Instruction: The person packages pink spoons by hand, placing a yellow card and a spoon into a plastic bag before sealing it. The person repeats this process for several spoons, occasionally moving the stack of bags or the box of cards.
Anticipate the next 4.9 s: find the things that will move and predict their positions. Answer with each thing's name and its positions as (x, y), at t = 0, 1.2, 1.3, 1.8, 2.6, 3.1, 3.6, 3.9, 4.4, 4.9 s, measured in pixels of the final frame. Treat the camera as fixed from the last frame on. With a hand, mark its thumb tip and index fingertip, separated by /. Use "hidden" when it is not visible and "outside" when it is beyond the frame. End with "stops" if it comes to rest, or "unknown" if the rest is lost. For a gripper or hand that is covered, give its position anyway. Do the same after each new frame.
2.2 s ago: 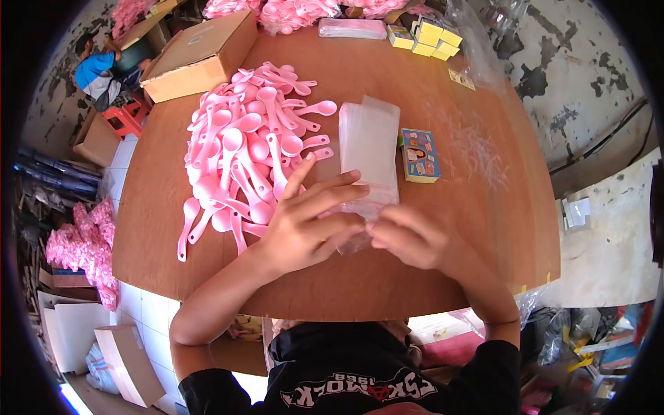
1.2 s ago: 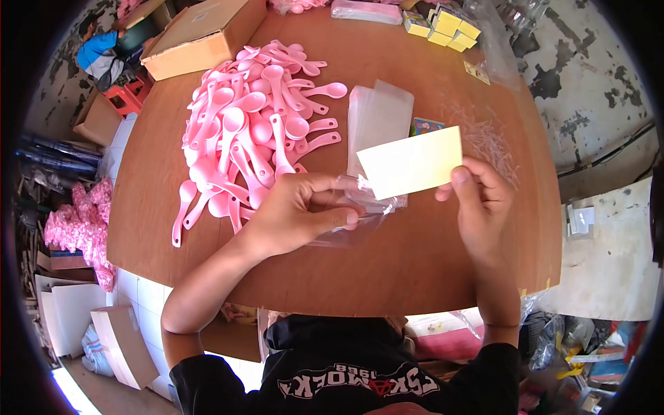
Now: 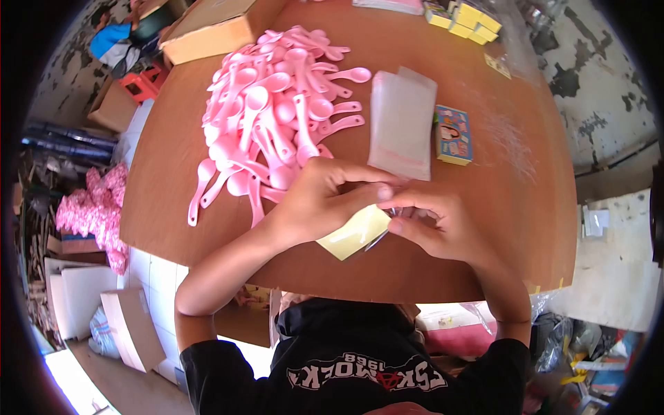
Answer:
clear plastic bag: (360, 223) (375, 222) (381, 220) (382, 227) (363, 187) (367, 175) (380, 173) (478, 125) (424, 211) (372, 205)
yellow-backed printed card: (355, 231) (355, 242) (349, 242) (347, 249) (348, 215) (349, 206) (360, 203) (446, 132) (404, 237) (355, 236)
pink plastic spoon: (350, 75) (350, 75) (350, 75) (329, 50) (455, 92) (394, 131) (386, 164) (498, 114) (430, 213) (379, 209)
left hand: (385, 190)/(395, 183) (381, 229)/(393, 206) (381, 226)/(391, 209) (382, 240)/(394, 221) (375, 190)/(380, 172) (374, 185)/(380, 149) (378, 200)/(380, 161) (380, 194)/(381, 133) (374, 191)/(380, 149) (373, 176)/(385, 153)
right hand: (392, 218)/(384, 200) (430, 216)/(437, 205) (451, 141)/(454, 143) (345, 72)/(336, 67) (466, 81)/(488, 34) (407, 113)/(415, 71) (407, 125)/(394, 116) (555, 90)/(556, 71) (463, 152)/(441, 139) (396, 149)/(395, 139)

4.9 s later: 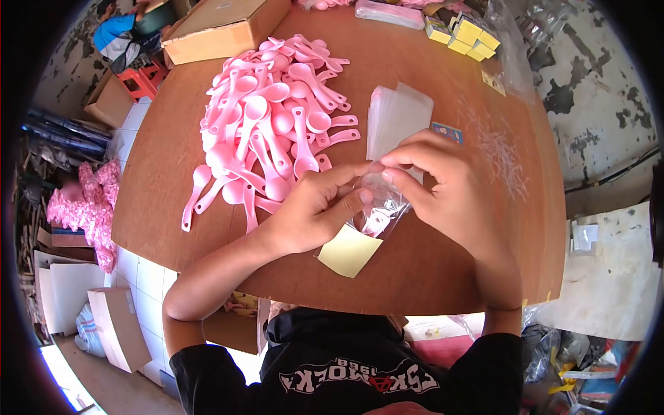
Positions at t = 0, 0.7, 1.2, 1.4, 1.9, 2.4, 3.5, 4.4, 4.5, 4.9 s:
clear plastic bag: (367, 221) (365, 236) (377, 227) (374, 236) (374, 237) (377, 202) (377, 168) (361, 211) stops
yellow-backed printed card: (350, 251) (348, 262) (358, 259) (357, 264) (356, 266) (367, 231) (365, 205) (361, 227) stops
pink plastic spoon: (373, 225) (378, 232) (388, 231) (387, 234) (387, 234) (386, 206) (380, 174) (374, 175) stops
left hand: (369, 193)/(382, 170) (362, 216)/(383, 187) (368, 205)/(386, 169) (370, 215)/(388, 177) (369, 220)/(385, 183) (354, 176)/(364, 141) (371, 207)/(370, 183) (329, 161)/(342, 147) (328, 163)/(343, 151) (319, 166)/(340, 166)
right hand: (393, 168)/(393, 159) (405, 177)/(414, 175) (409, 195)/(415, 180) (396, 191)/(410, 183) (404, 189)/(409, 185) (502, 116)/(497, 109) (397, 158)/(385, 149) (396, 162)/(385, 159) (397, 169)/(388, 171) (399, 173)/(386, 176)

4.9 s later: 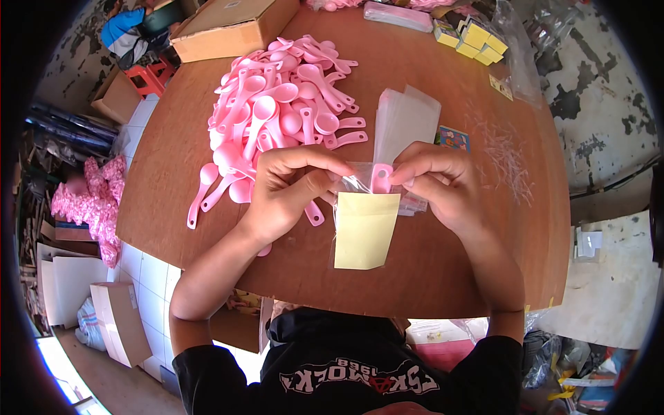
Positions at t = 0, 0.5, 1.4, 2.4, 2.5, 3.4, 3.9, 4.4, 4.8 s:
clear plastic bag: (366, 215) (363, 208) (348, 253) hidden hidden hidden hidden hidden hidden
yellow-backed printed card: (365, 229) (361, 222) (349, 276) hidden hidden hidden hidden hidden hidden
pink plastic spoon: (381, 182) (376, 182) (353, 245) hidden hidden hidden hidden hidden hidden
clear plastic bag: hidden hidden (423, 155) (413, 155) (412, 157) (372, 182) (358, 151) (362, 163) (365, 184)
yellow-backed printed card: (452, 140) (452, 140) (452, 140) (452, 140) (452, 140) (452, 140) (452, 154) (454, 152) (450, 146)
left hand: (327, 168)/(348, 168) (332, 168)/(343, 168) (360, 267)/(360, 229) (402, 253)/(419, 235) (377, 200)/(402, 191) (371, 182)/(373, 174) (359, 157)/(360, 133) (360, 160)/(363, 140) (367, 180)/(371, 162)
right hand: (406, 177)/(393, 179) (406, 185)/(391, 180) (416, 195)/(419, 165) (424, 167)/(425, 162) (426, 163)/(425, 161) (466, 168)/(468, 157) (464, 182)/(466, 163) (464, 167)/(470, 165) (491, 135)/(480, 138)

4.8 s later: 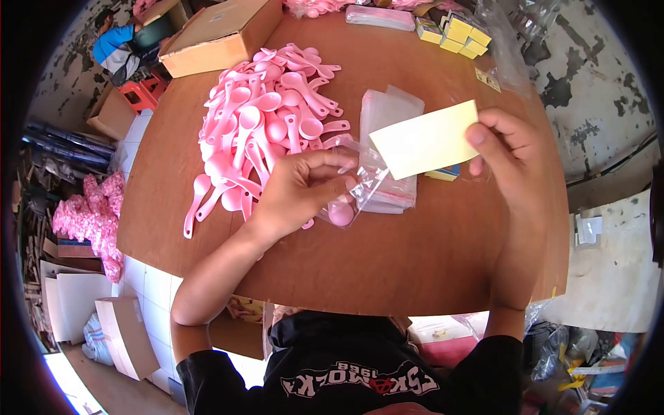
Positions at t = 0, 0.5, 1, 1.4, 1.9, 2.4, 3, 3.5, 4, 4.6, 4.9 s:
clear plastic bag: (348, 185) (353, 201) (364, 195) (349, 230) (356, 175) (363, 183) (355, 170) (351, 180) (357, 175) (391, 148) (472, 100)
yellow-backed printed card: (426, 140) (385, 170) (347, 208) (340, 248) (337, 215) (331, 223) (332, 212) (334, 209) (341, 206) (374, 173) (453, 102)
pink plastic spoon: hidden hidden hidden hidden hidden (317, 94) (355, 76) (410, 95) (356, 161) (399, 145) (472, 104)
left hand: (349, 180)/(353, 163) (358, 196)/(364, 184) (362, 192)/(368, 173) (366, 217)/(374, 178) (357, 205)/(355, 175) (362, 212)/(364, 175) (357, 199)/(356, 166) (350, 198)/(352, 163) (361, 202)/(351, 173) (367, 228)/(367, 157) (355, 204)/(352, 137)
right hand: (465, 125)/(456, 128) (410, 152)/(402, 149) (367, 196)/(364, 182) (381, 236)/(378, 226) (390, 112)/(379, 99) (328, 99)/(314, 91) (371, 65)/(365, 54) (466, 63)/(459, 48) (370, 130)/(374, 122) (435, 115)/(427, 98) (511, 87)/(510, 71)

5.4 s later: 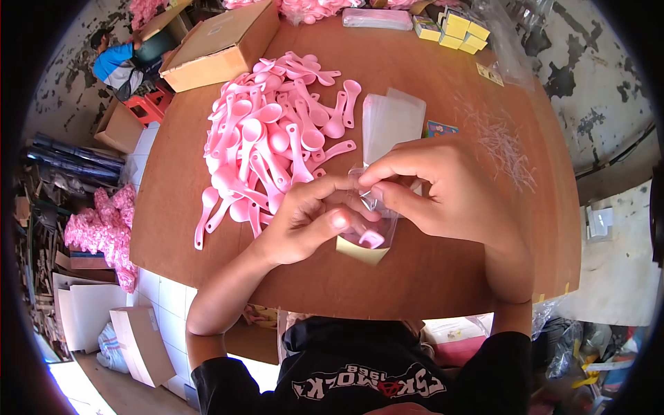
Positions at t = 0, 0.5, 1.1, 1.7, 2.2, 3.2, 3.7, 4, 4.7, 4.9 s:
clear plastic bag: (367, 218) (366, 242) (364, 252) (360, 198) (349, 193) (369, 217) (368, 215) (367, 215) (364, 216) (363, 212)
yellow-backed printed card: (362, 250) (353, 270) (348, 277) (354, 231) (344, 220) (368, 230) (367, 227) (366, 227) (362, 227) (362, 221)
pink plastic spoon: (370, 240) (370, 241) (371, 249) (363, 205) (356, 191) (378, 199) (377, 197) (376, 197) stops
left hand: (345, 211)/(371, 180) (365, 213)/(375, 188) (364, 229)/(377, 204) (339, 187)/(337, 154) (337, 179)/(331, 146) (343, 192)/(354, 183) (332, 192)/(353, 190) (328, 191)/(350, 190) (339, 193)/(348, 184) (338, 191)/(348, 180)
right hand: (383, 185)/(376, 183) (378, 188)/(382, 179) (389, 185)/(393, 182) (516, 98)/(512, 91) (365, 198)/(361, 178) (397, 193)/(386, 190) (400, 193)/(388, 197) (403, 191)/(386, 192) (385, 206)/(384, 192) (385, 202)/(383, 189)

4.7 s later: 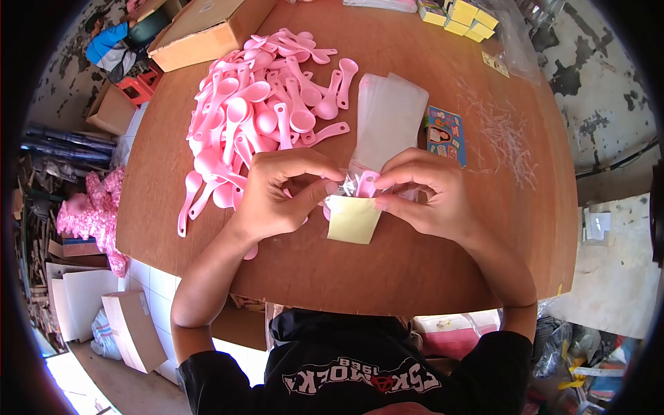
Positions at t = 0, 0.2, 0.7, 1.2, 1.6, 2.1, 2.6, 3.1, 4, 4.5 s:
clear plastic bag: (355, 207) (354, 203) (354, 212) (245, 347) hidden hidden hidden hidden hidden hidden
pink plastic spoon: (366, 186) (366, 182) (370, 198) (252, 351) hidden hidden hidden hidden hidden hidden
clear plastic bag: hidden hidden hidden (396, 140) (391, 143) (392, 144) (389, 146) (331, 175) (352, 201) (353, 203)
yellow-backed printed card: (445, 135) (445, 135) (445, 135) (445, 135) (445, 135) (445, 135) (445, 135) (450, 140) (398, 154) (396, 160)
left hand: (328, 181)/(338, 171) (327, 178)/(338, 166) (349, 224)/(355, 181) (252, 364)/(260, 342) (251, 376)/(261, 338) (356, 213)/(372, 180) (362, 211)/(367, 172) (315, 182)/(317, 163) (347, 206)/(358, 189) (343, 209)/(357, 186)
right hand: (379, 197)/(378, 182) (380, 193)/(378, 179) (367, 222)/(379, 173) (417, 158)/(418, 143) (403, 154)/(405, 148) (408, 151)/(407, 149) (420, 155)/(425, 148) (455, 157)/(458, 141) (453, 150)/(448, 141) (453, 148)/(451, 143)

